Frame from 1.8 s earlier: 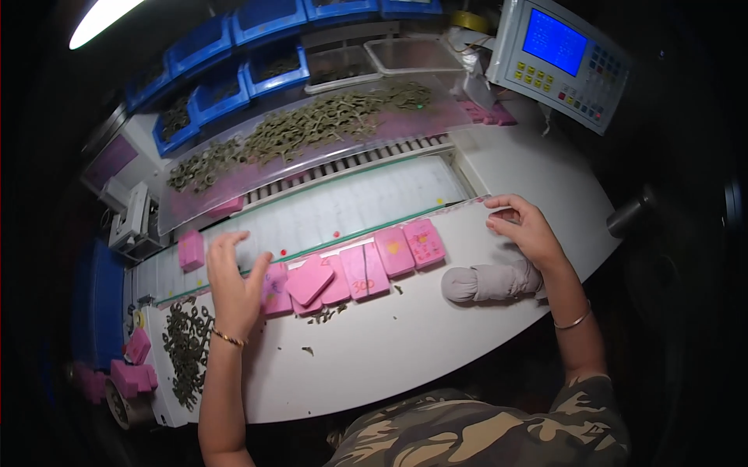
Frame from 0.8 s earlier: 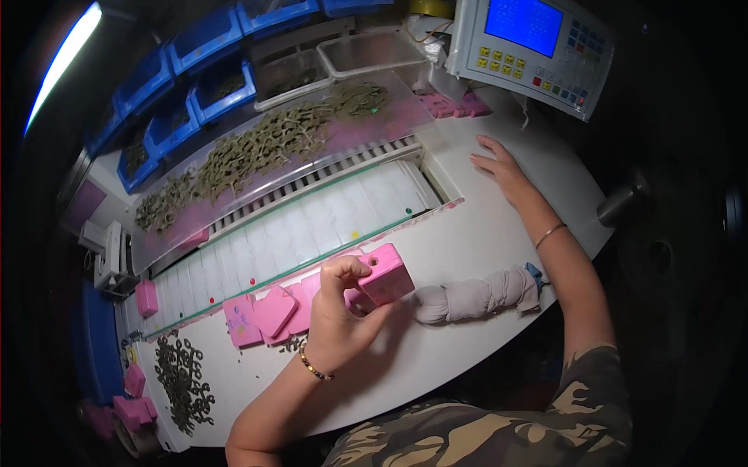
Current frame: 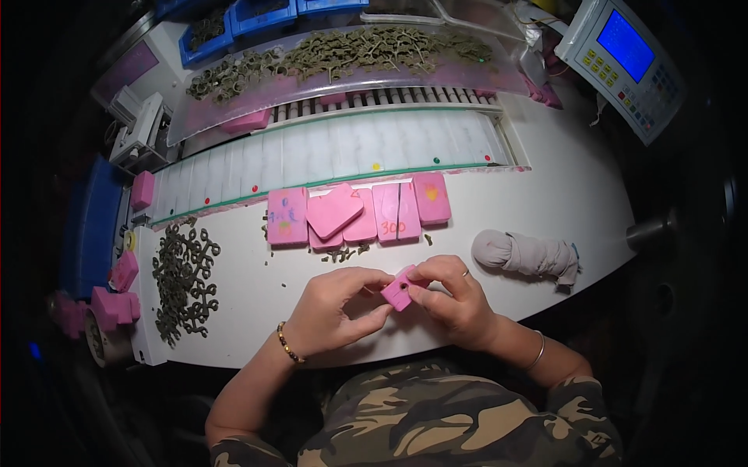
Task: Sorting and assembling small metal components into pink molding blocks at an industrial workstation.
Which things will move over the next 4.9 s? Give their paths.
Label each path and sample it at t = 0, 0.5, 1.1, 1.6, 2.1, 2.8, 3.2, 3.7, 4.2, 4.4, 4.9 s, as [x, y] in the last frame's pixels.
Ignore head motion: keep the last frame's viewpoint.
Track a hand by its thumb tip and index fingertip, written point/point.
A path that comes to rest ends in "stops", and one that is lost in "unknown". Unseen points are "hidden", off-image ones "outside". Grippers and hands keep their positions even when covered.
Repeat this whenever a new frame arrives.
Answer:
pink rubber mold block: [400, 290] [401, 289] [401, 291] [401, 292] [405, 294] [402, 313] [407, 289] [422, 292] [416, 297] stops
gray cloth powder pouch: [525, 255] [525, 255] [525, 255] [525, 255] [525, 255] [470, 276] [493, 275] [529, 240] stops
olive wax ring: hidden [401, 296] [400, 311] [427, 315] [435, 196] [435, 196] [435, 196] [437, 192] [432, 251] [436, 247] [453, 230]
small pink and blue mold insert: hidden hidden [389, 312] [412, 311] [424, 188] [424, 188] [424, 188] [426, 186] [420, 253] [421, 258] [396, 241]
small pink and blue mold insert: hidden hidden [413, 309] [432, 251] [447, 195] [447, 195] [447, 195] [447, 194] [447, 246] [451, 246] [463, 235]
left hand: [382, 307]/[389, 278] [383, 279]/[398, 271] [407, 338]/[409, 273] [405, 339]/[407, 269] [407, 340]/[407, 266] [412, 335]/[412, 252] [412, 324]/[412, 269] [425, 320]/[429, 301] [415, 262]/[417, 243] [411, 257]/[410, 242] [394, 250]/[390, 235]
right hand: [421, 303]/[408, 290] [420, 324]/[414, 320] [409, 326]/[405, 292] [426, 324]/[421, 302] [475, 204]/[480, 169] [426, 302]/[398, 282] [465, 314]/[436, 299] [447, 204]/[445, 181] [439, 256]/[428, 241] [445, 247]/[436, 242] [461, 227]/[457, 231]

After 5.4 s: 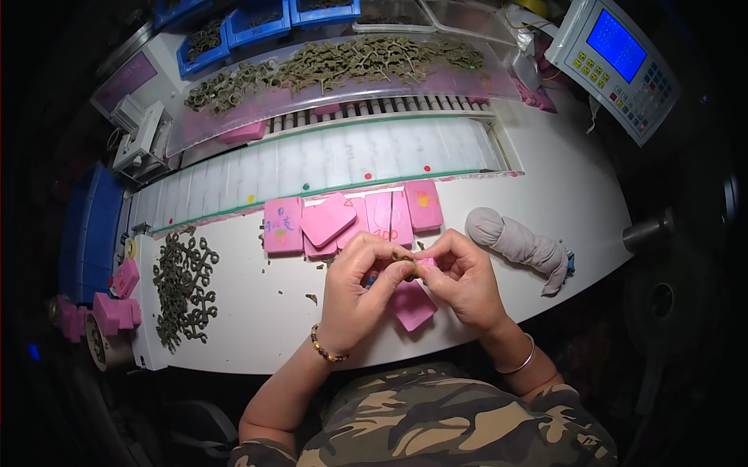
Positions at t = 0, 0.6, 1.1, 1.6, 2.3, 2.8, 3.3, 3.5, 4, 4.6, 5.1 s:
olive wax ring: [409, 264] [401, 236] [417, 248] [399, 266] [375, 232] hidden hidden hidden hidden hidden hidden
small pink and blue mold insert: [372, 278] [353, 271] hidden hidden hidden hidden [355, 153] [393, 209] [392, 259] [398, 271] [396, 268]
small pink and blue mold insert: [427, 263] [430, 257] [436, 290] [435, 287] [420, 246] [434, 232] [445, 221] [437, 233] [419, 259] [413, 271] [413, 269]
left hand: [406, 267]/[406, 255] [386, 254]/[385, 240] [392, 267]/[400, 257] [381, 259]/[382, 256] [362, 246]/[376, 244] [304, 120]/[303, 128] [358, 171]/[367, 138] [374, 211]/[384, 199] [386, 267]/[387, 241] [386, 279]/[390, 253] [397, 280]/[393, 253]
right hand: [414, 268]/[420, 258] [447, 247]/[429, 244] [414, 261]/[409, 262] [404, 267]/[409, 254] [384, 246]/[383, 236] [399, 204]/[398, 186] [446, 231]/[439, 205] [444, 237]/[432, 213] [432, 268]/[426, 246] [432, 287]/[425, 279] [423, 282]/[425, 261]

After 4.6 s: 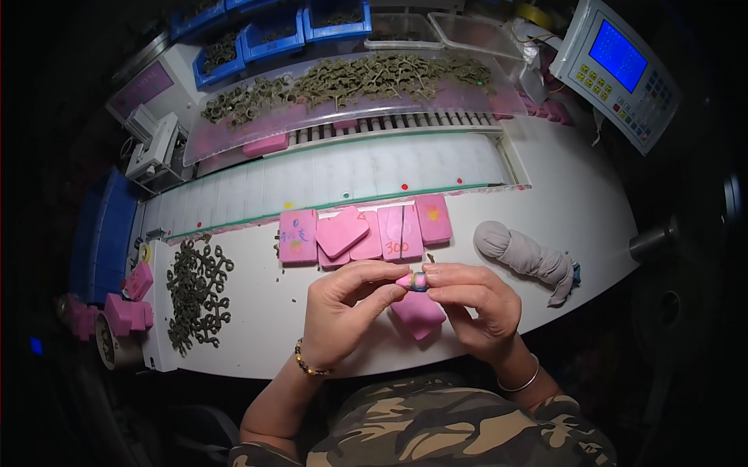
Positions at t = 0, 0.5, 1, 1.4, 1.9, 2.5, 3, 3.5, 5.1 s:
pink rubber mold block: [418, 314] [418, 314] [418, 314] [418, 314] [418, 314] [418, 314] [420, 308] [398, 294] [410, 290]
small pink and blue mold insert: [407, 281] [406, 278] [422, 294] [491, 240] [513, 254] [491, 256] [491, 265] [411, 330] hidden
small pink and blue mold insert: [421, 281] [421, 280] [426, 281] [497, 219] [513, 233] [497, 236] [498, 247] [412, 310] hidden
left hand: [395, 289]/[399, 265] [406, 291]/[402, 265] [426, 303]/[420, 283] [410, 293]/[403, 260] [365, 288]/[361, 260] [372, 311]/[367, 282] [418, 339]/[414, 306] [393, 312]/[383, 290] [405, 325]/[412, 299]
right hand: [439, 298]/[432, 289] [431, 292]/[432, 272] [418, 306]/[419, 263] [485, 253]/[489, 222] [509, 263]/[519, 239] [493, 266]/[495, 240] [496, 275]/[501, 247] [416, 335]/[415, 292] [401, 321]/[417, 264]

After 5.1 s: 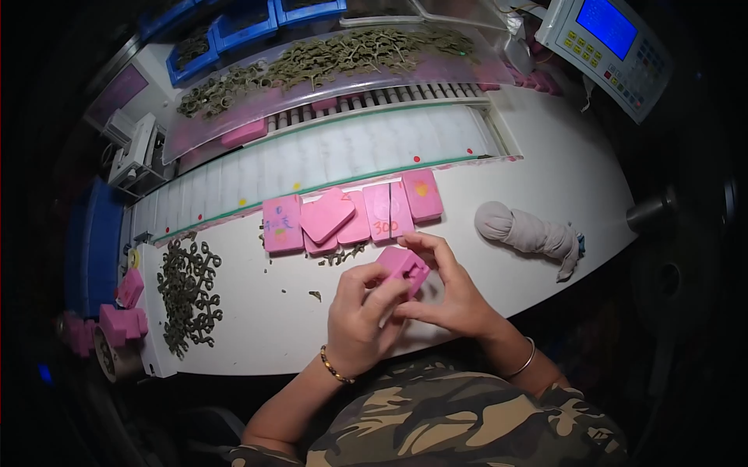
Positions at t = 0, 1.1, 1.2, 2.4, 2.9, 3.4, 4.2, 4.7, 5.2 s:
pink rubber mold block: [403, 271] [230, 177] [225, 176] [133, 219] [133, 219] [133, 219] [133, 219] hidden hidden
large bunch of olive wax pieces: [189, 295] [189, 295] [189, 295] [189, 295] [193, 288] [204, 273] [200, 281] [204, 273] [208, 273]
left hand: [401, 307]/[406, 279] [239, 183]/[223, 175] [237, 181]/[221, 172] [215, 284]/[165, 258] [230, 341]/[166, 312] [228, 336]/[171, 282] [207, 327]/[169, 272] [210, 314]/[165, 247] [216, 300]/[187, 235]
right hand: [397, 304]/[409, 243] [428, 246]/[423, 225] [430, 244]/[425, 225] [338, 292]/[320, 260] [236, 268]/[203, 226] [247, 272]/[206, 226] [235, 274]/[207, 247] [244, 268]/[214, 225] [238, 280]/[217, 241]

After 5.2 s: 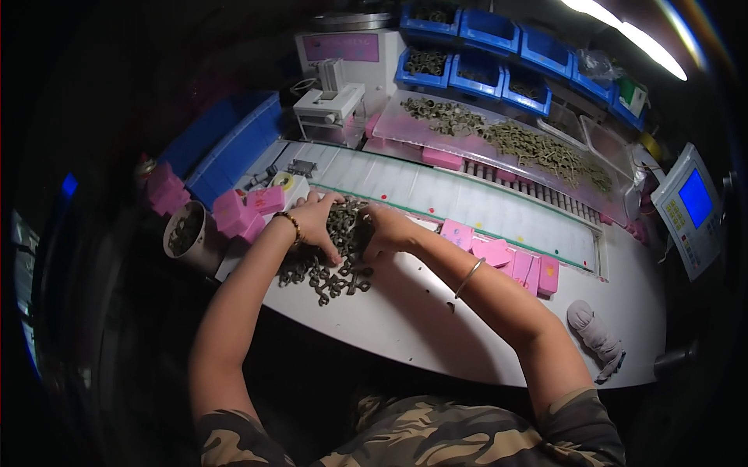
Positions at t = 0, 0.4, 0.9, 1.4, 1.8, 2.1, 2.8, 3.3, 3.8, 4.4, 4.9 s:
large bunch of olive wax pieces: [342, 239] [343, 235] [353, 225] [368, 211] [367, 207] [374, 204] [400, 239] [400, 247] [410, 246] [434, 227] [412, 246]
left hand: [333, 264]/[336, 198] [340, 253]/[335, 195] [364, 231]/[347, 196] [364, 221]/[363, 205] [365, 204]/[365, 196] [374, 192]/[373, 184] [411, 196]/[410, 208] [326, 282]/[337, 235] [334, 252]/[332, 224] [444, 237]/[427, 202] [414, 177]/[422, 200]
right hand: [367, 262]/[361, 221] [362, 249]/[367, 213] [369, 247]/[378, 215] [365, 226]/[373, 216] [377, 202]/[377, 204] [411, 202]/[401, 204] [417, 203]/[395, 201] [403, 217]/[392, 210] [420, 209]/[402, 211] [459, 196]/[410, 204] [418, 218]/[399, 217]

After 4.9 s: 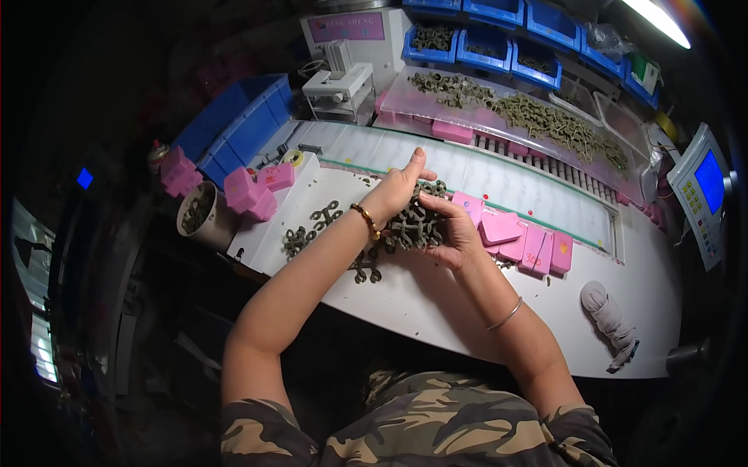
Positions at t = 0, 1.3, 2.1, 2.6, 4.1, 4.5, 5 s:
large bunch of olive wax pieces: [417, 218] [437, 204] [448, 211] [434, 204] [477, 223] [490, 228] [524, 232]
left hand: [420, 150]/[432, 175] [442, 184]/[441, 168] [461, 211]/[445, 165] [303, 257]/[302, 229] [343, 270]/[335, 236] [342, 272]/[335, 236] [359, 284]/[368, 242]
right hand: [426, 191]/[407, 191] [442, 175]/[418, 178] [473, 177]/[424, 178] [481, 171]/[433, 164] [520, 192]/[475, 178] [537, 201]/[494, 182] [571, 213]/[530, 188]

